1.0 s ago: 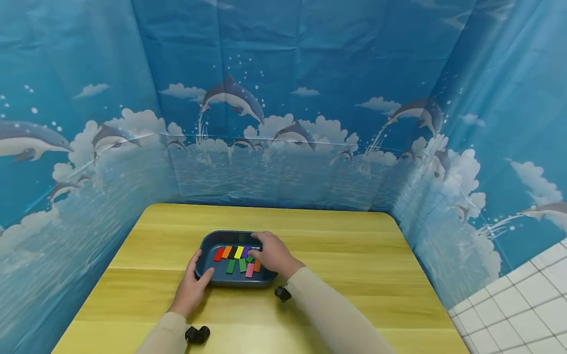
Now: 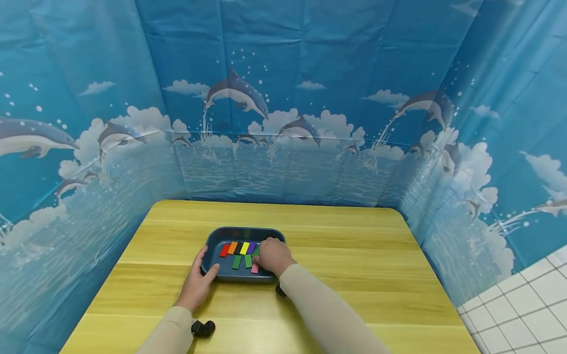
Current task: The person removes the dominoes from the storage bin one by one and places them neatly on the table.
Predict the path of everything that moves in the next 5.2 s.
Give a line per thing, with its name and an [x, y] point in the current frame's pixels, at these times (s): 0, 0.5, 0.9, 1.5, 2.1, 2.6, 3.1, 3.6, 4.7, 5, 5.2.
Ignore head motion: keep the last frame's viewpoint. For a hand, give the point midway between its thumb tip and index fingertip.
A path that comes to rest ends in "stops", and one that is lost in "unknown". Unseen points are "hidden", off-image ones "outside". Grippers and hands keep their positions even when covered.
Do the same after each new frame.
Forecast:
orange domino: [263, 262] [263, 262] [263, 262] [263, 262] [263, 262] [263, 262] [264, 262] [263, 258] [303, 240] stops
right hand: [268, 256] [265, 253] [272, 259] [273, 258] [276, 249] [275, 262] [273, 264] [271, 259] [313, 240] stops

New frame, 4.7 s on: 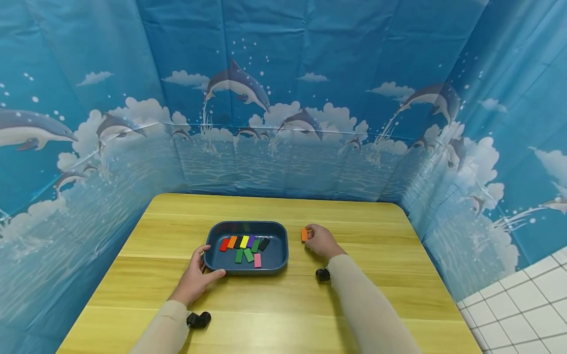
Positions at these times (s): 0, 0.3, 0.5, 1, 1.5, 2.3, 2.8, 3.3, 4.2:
right hand: [314, 235] [314, 236] [313, 236] [309, 227] [268, 223] [268, 242] stops

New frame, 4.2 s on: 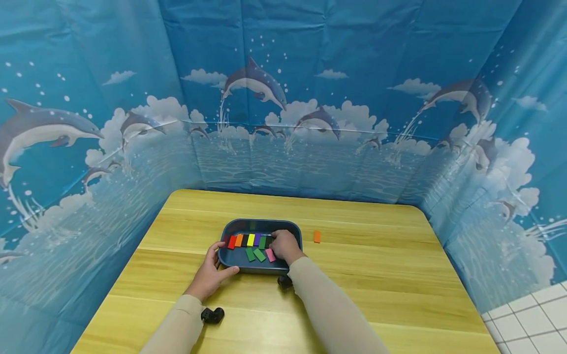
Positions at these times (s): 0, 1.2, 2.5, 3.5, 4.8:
black domino: [269, 242] [269, 241] [329, 237] hidden [327, 239]
right hand: [280, 240] [278, 239] [341, 238] [292, 221] [271, 243]

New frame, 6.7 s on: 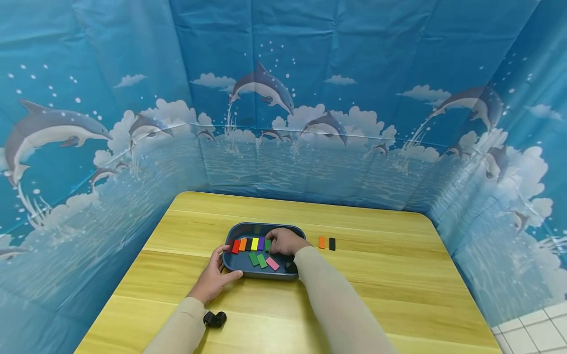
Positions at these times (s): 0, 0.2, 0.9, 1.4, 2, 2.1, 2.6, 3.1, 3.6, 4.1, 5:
green domino: [268, 245] [269, 237] [346, 244] stops
right hand: [276, 245] [278, 238] [356, 244] [353, 245] [350, 240] [343, 234] [289, 235] [279, 257] [279, 262] [279, 263] [281, 257]

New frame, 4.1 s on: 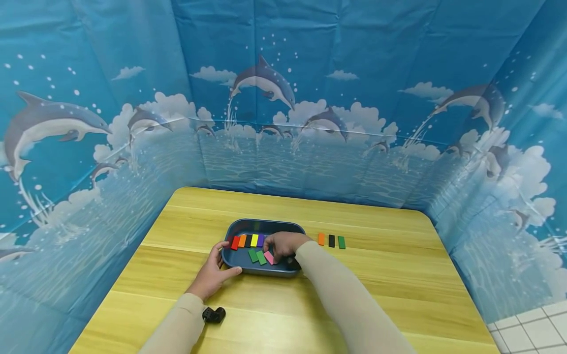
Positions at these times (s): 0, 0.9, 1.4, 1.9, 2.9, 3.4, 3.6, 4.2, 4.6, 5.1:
pink domino: [269, 258] [271, 253] [281, 230] [333, 229] [351, 241] stops
right hand: [279, 259] [281, 254] [292, 233] [342, 230] [360, 243] [352, 229] [325, 218] [277, 221] [272, 231] [270, 237]

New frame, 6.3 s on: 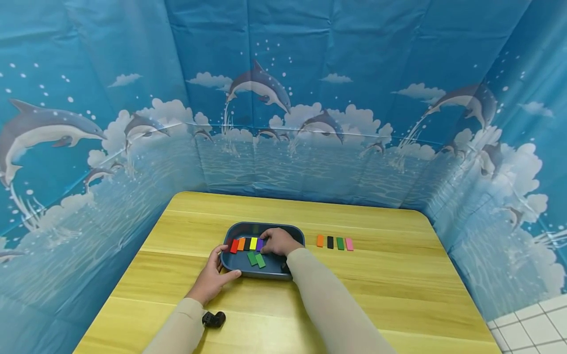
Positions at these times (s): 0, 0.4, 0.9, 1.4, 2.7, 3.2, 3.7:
purple domino: [260, 245] [260, 245] [261, 244] [297, 221] [358, 244] [358, 244] hidden
right hand: [268, 246] [269, 247] [272, 246] [308, 223] [370, 245] [370, 241] [324, 222]

